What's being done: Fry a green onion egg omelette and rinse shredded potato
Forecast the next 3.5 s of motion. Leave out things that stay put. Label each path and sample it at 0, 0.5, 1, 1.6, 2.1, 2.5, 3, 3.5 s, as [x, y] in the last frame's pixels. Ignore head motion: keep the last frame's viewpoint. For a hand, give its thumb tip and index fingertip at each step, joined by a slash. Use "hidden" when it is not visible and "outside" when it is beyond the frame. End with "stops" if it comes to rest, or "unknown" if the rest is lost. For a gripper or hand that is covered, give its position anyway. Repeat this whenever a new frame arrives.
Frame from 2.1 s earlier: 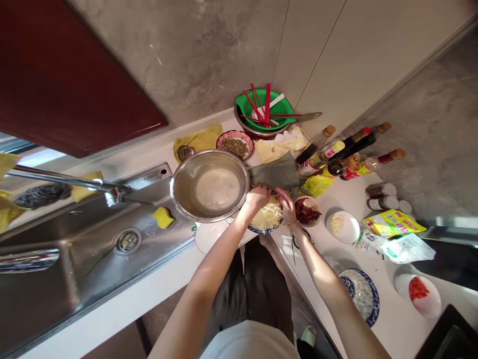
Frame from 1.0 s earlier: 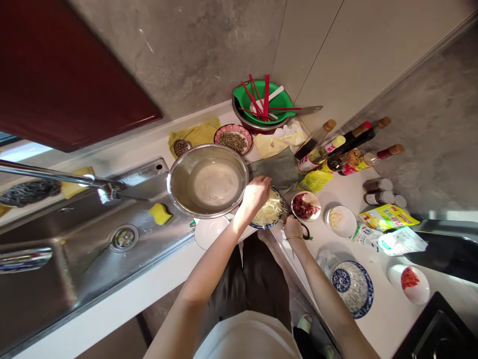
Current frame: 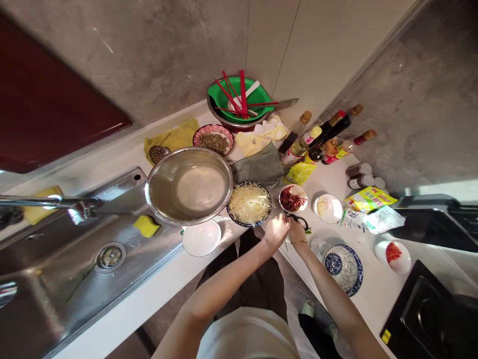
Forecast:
steel basin with red exterior: [190, 186] [190, 186] [190, 186] [186, 187] [182, 190] stops
left hand: [284, 221]/[285, 221] [280, 215]/[280, 213] [271, 231]/[271, 231] [154, 198]/[145, 184] [152, 201]/[142, 190] stops
right hand: [288, 223]/[288, 223] [285, 224]/[285, 222] [293, 232]/[293, 233] [179, 185]/[184, 172] [206, 212]/[195, 204] [182, 218]/[192, 221] [166, 188]/[186, 193] unknown

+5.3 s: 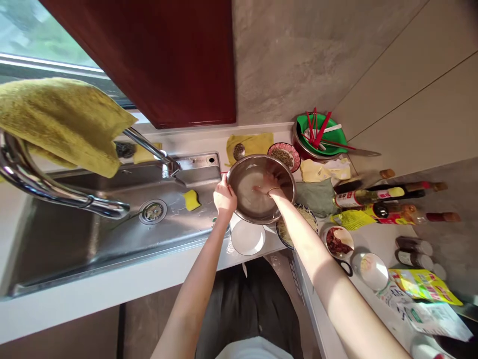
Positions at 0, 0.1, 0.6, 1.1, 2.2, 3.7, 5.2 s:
right hand: [254, 189]/[261, 178] [251, 195]/[259, 180] [239, 199]/[240, 201] [262, 185]/[260, 188] [308, 230]/[307, 215] unknown

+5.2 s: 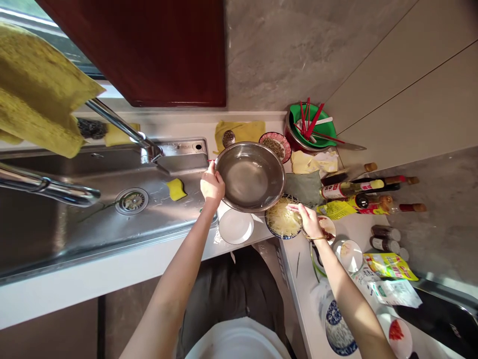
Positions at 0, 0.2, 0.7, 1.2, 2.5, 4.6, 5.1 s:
steel basin with red exterior: [249, 177] [249, 177] [249, 177] [251, 177] [249, 177] [170, 198] [151, 213]
left hand: [217, 173]/[213, 161] [217, 173]/[214, 161] [217, 173]/[213, 161] [216, 173]/[214, 161] [217, 172]/[213, 161] [157, 234]/[152, 234] [126, 230]/[134, 224]
right hand: [299, 205]/[289, 205] [301, 208]/[293, 203] [245, 173]/[248, 164] [224, 195]/[231, 195] [266, 170]/[266, 179] [204, 176]/[197, 161] [160, 195]/[170, 181]

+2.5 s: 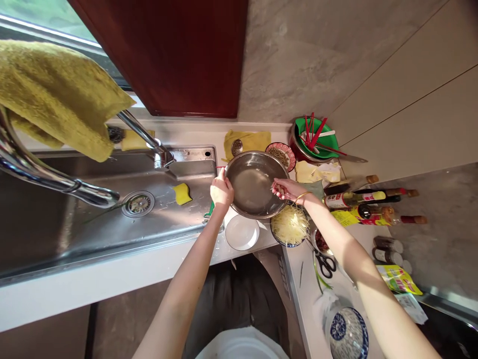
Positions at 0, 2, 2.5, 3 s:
steel basin with red exterior: [256, 184] [181, 202] [161, 216] [139, 221]
left hand: [226, 179]/[223, 168] [166, 238]/[161, 237] [135, 232]/[142, 227] unknown
right hand: [274, 179]/[274, 187] [215, 182]/[209, 167] [174, 199]/[183, 186] [150, 196]/[162, 172]

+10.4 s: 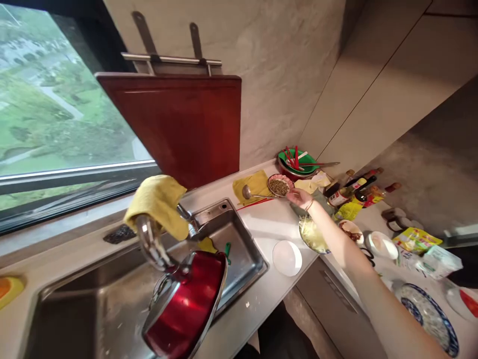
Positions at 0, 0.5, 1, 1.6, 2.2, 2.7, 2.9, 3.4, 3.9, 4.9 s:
steel basin with red exterior: hidden [253, 237] [280, 165] [304, 158] [302, 172] stops
stacked bowl and green colander with utensils: [297, 163] [304, 152] [310, 143] [316, 132] [300, 158] stops
pink patterned bowl of brown food: [280, 185] [280, 185] [280, 185] [280, 185] [280, 185] [279, 184] [278, 189] [283, 215] stops

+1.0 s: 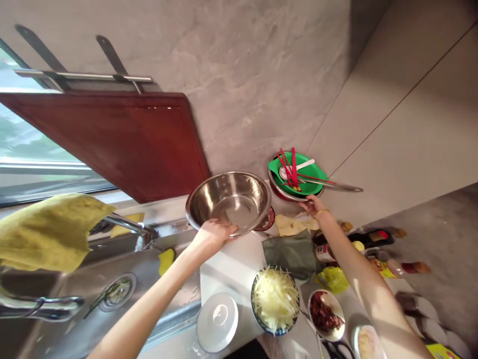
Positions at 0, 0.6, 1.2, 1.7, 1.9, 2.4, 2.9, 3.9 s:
steel basin with red exterior: [229, 203] [288, 192] [283, 208] stops
stacked bowl and green colander with utensils: [297, 176] [306, 164] [289, 189] stops
pink patterned bowl of brown food: [267, 219] [267, 219] [267, 219] [256, 214] [250, 220] [243, 256] stops
left hand: [236, 235]/[231, 234] [276, 199]/[280, 201] [245, 208]/[242, 205] [247, 221]/[248, 220] [239, 230]/[239, 228] [230, 268]/[231, 265] [238, 282]/[239, 280] outside
right hand: [310, 194]/[312, 192] [320, 183]/[321, 183] [297, 203]/[299, 204] [281, 233]/[282, 235] [280, 242]/[280, 244] [298, 280]/[297, 273] [288, 277]/[285, 269] outside

